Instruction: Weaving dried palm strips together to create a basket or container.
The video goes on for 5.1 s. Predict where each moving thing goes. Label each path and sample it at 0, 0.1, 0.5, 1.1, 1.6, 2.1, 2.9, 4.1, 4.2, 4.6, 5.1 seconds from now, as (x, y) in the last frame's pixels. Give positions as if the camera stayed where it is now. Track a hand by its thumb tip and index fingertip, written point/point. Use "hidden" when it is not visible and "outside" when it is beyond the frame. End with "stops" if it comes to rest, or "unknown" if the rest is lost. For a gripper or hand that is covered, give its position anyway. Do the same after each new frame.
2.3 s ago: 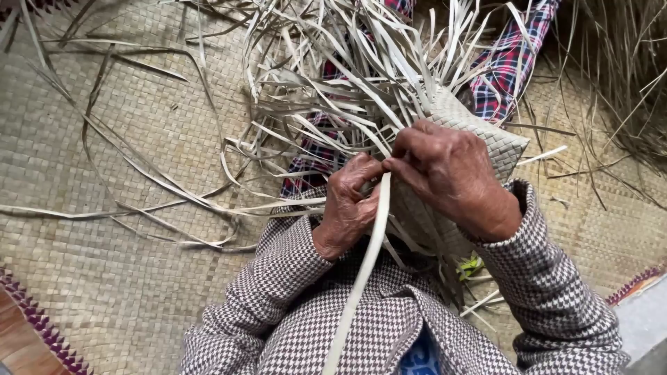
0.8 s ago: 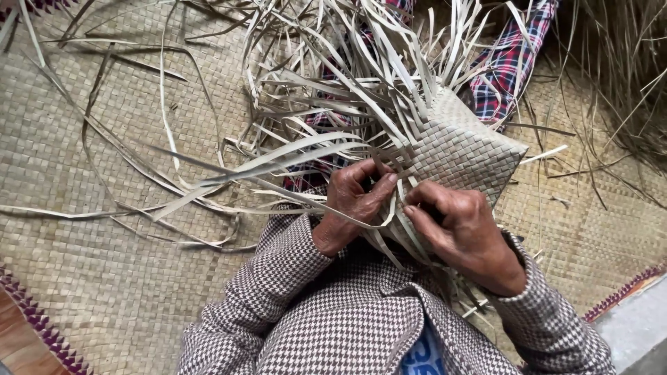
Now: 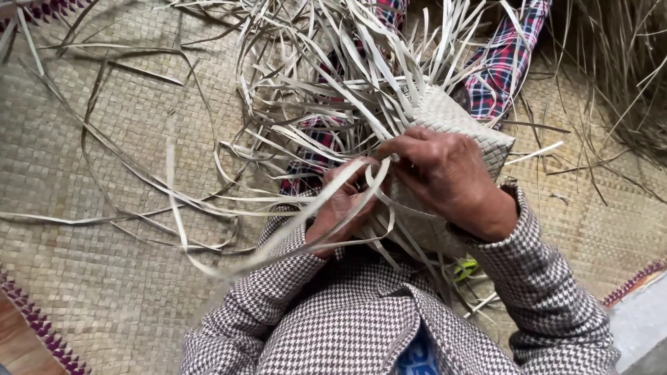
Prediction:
left hand: (389, 176)/(387, 174) (391, 183)/(388, 176) (388, 170)/(389, 181) (389, 174)/(390, 176) (390, 176)/(389, 178) (397, 177)/(392, 169) (391, 171)/(385, 176) (345, 126)/(339, 112) (306, 85)/(312, 94) (269, 75)/(290, 87) (281, 83)/(286, 80)
right hand: (394, 160)/(381, 152) (391, 160)/(383, 157) (384, 190)/(385, 199) (404, 199)/(417, 198) (382, 172)/(366, 167) (395, 161)/(394, 155) (392, 179)/(391, 178) (451, 275)/(417, 284) (467, 278)/(426, 289) (457, 336)/(439, 311) (536, 280)/(583, 293)

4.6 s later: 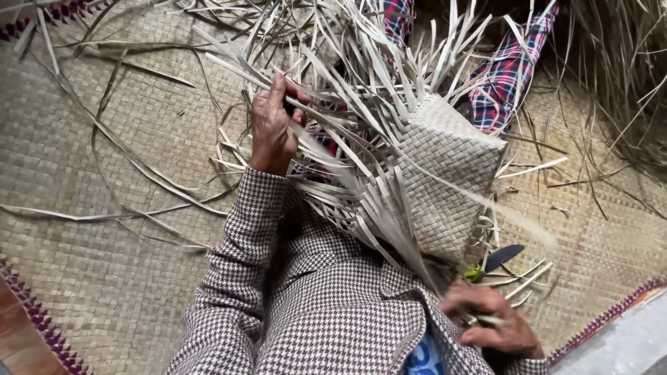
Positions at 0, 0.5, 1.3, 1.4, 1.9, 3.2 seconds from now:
partly woven palm basket: (429, 172) (431, 174) (408, 174) (409, 174) (411, 177) (404, 176)
left hand: (278, 79)/(297, 92) (289, 87)/(294, 84) (376, 166)/(370, 185) (379, 166)/(382, 173) (392, 177)/(390, 154) (377, 160)/(323, 127)
right hand: (455, 339)/(438, 314) (533, 289)/(580, 302) (429, 159)/(421, 155) (428, 160)/(421, 156) (414, 162)/(410, 159) (423, 140)/(420, 137)

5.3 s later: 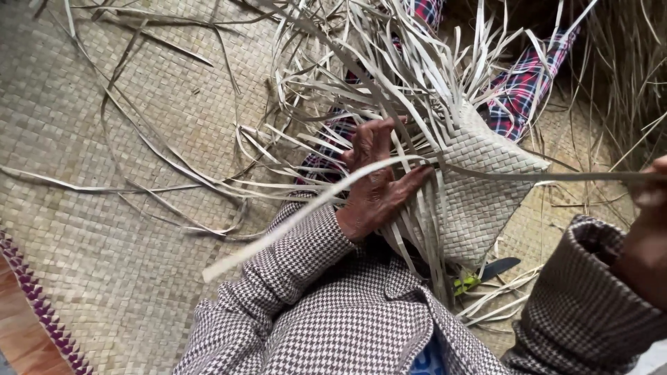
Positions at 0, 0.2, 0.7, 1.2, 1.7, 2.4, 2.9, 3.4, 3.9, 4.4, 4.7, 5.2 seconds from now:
partly woven palm basket: (459, 182) (462, 183) (455, 181) (452, 181) (450, 178) (455, 176) (462, 173) (470, 181) (482, 179) (479, 186) (541, 185) (494, 168)
left hand: (432, 170)/(394, 118) (423, 147)/(395, 107) (424, 218)/(421, 217) (403, 171)/(396, 178) (414, 177)/(401, 191) (407, 191)/(404, 201) (405, 183)/(393, 197) (428, 163)/(418, 180) (445, 167)/(444, 175) (446, 171)/(445, 178) (455, 190)/(465, 182) (467, 144)/(462, 153)
right hand: (655, 183)/(644, 167) outside/(613, 155) (465, 171)/(434, 138) (462, 168)/(476, 133) (455, 174)/(472, 138) (464, 173)/(484, 137) (500, 167)/(523, 123) (534, 160)/(517, 149) (558, 163)/(500, 145) (548, 166)/(477, 157) (640, 156)/(566, 133) (562, 120)/(514, 108)

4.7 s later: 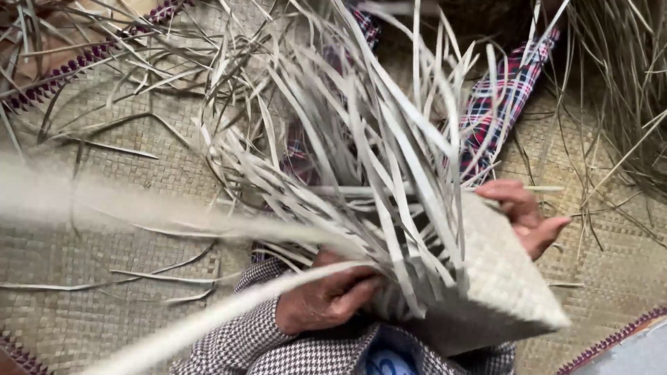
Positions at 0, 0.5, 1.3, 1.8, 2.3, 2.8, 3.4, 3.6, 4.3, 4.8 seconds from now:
partly woven palm basket: (459, 266) (431, 230) (423, 254) (411, 258) (410, 259) (409, 269) (411, 273) (412, 270) (419, 260) (410, 266)
left hand: (373, 281)/(382, 271) (370, 239)/(370, 246) (373, 256)/(367, 273) (367, 268)/(359, 282) (365, 264)/(362, 275) (366, 254)/(361, 262) (370, 263)/(370, 270) (368, 248)/(372, 251) (371, 245)/(376, 250) (368, 242)/(367, 249)
right hand: (558, 223)/(484, 199) (506, 156)/(459, 146) (460, 247)/(487, 205) (441, 252)/(469, 208) (443, 251)/(468, 216) (454, 257)/(470, 241) (359, 250)/(366, 248) (375, 270)/(368, 274) (392, 299)/(376, 287) (553, 327)/(431, 368)

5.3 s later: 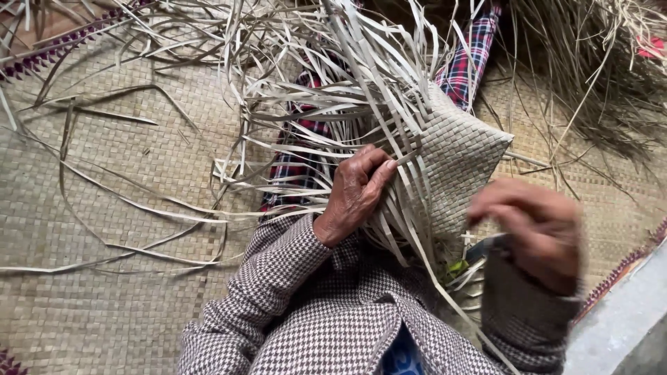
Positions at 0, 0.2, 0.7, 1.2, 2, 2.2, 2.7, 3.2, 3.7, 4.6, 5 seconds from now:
partly woven palm basket: (436, 161) (436, 160) (434, 163) (423, 164) (426, 163) (425, 163) (424, 163) (425, 163) (419, 163) stops
left hand: (394, 164)/(389, 173) (394, 160)/(394, 174) (394, 161)/(393, 172) (384, 160)/(385, 164) (383, 158)/(391, 165) (383, 156)/(390, 165) (384, 157)/(388, 163) (387, 153)/(393, 160) (385, 153)/(385, 154) (379, 165)/(390, 149) (380, 150)/(380, 165)
right hand: (501, 212)/(488, 214) (403, 189)/(413, 187) (410, 159)/(396, 165) (430, 169)/(412, 129) (406, 173)/(402, 181) (404, 181)/(391, 187) (391, 184)/(406, 184) (401, 153)/(393, 152) (427, 182)/(391, 146) (381, 147)/(377, 140) (404, 178)/(395, 186)

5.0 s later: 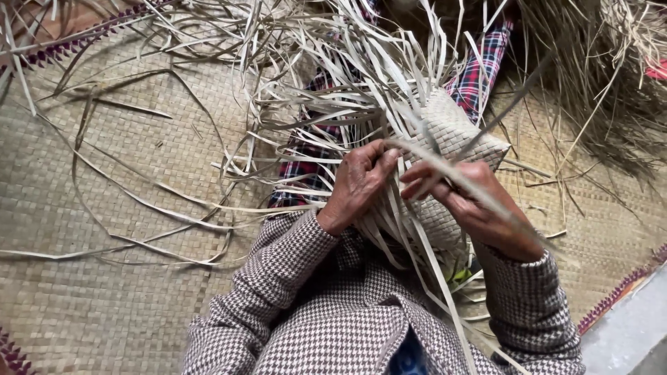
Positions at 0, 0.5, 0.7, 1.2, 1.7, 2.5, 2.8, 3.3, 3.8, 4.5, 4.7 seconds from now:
left hand: (396, 153)/(395, 168) (399, 161)/(400, 163) (401, 160)/(401, 162) (399, 157)/(403, 152) (400, 153)/(401, 157) (402, 149)/(401, 149) (367, 88)/(368, 99) outside/(226, 1) (142, 46)/(116, 35) (366, 166)/(366, 168) (392, 158)/(392, 162)
right hand: (419, 181)/(409, 189) (402, 180)/(417, 182) (413, 179)/(412, 182) (409, 154)/(410, 130) (400, 156)/(413, 165) (402, 224)/(395, 220) (393, 233)/(380, 229) (400, 255)/(392, 246) (400, 254)/(392, 247) (439, 175)/(432, 164) (433, 172)/(421, 164)

